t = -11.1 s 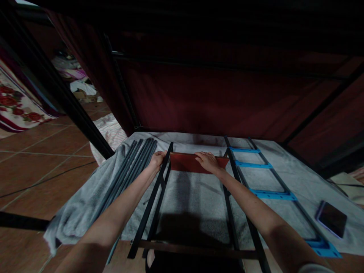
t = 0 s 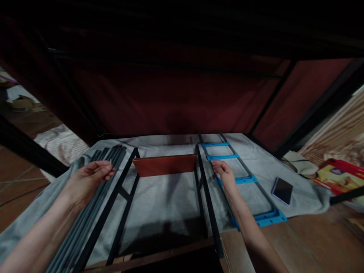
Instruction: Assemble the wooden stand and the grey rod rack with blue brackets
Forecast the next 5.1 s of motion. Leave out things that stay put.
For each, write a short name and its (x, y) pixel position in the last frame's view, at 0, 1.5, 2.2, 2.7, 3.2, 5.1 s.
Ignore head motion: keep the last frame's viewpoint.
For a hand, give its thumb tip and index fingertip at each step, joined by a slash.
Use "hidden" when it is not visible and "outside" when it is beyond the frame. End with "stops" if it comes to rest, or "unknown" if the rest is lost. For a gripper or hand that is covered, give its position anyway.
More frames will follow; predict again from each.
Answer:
black-framed stand with wooden shelves: (166, 201) (161, 192) stops
right hand: (214, 166)/(212, 165) (203, 157)/(197, 157) (202, 155)/(198, 155) stops

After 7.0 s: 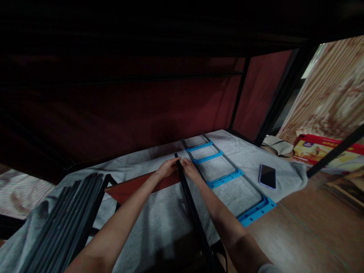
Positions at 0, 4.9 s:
left hand: (177, 168)/(182, 159) (176, 170)/(179, 166)
right hand: (182, 161)/(182, 166) (183, 176)/(182, 179)

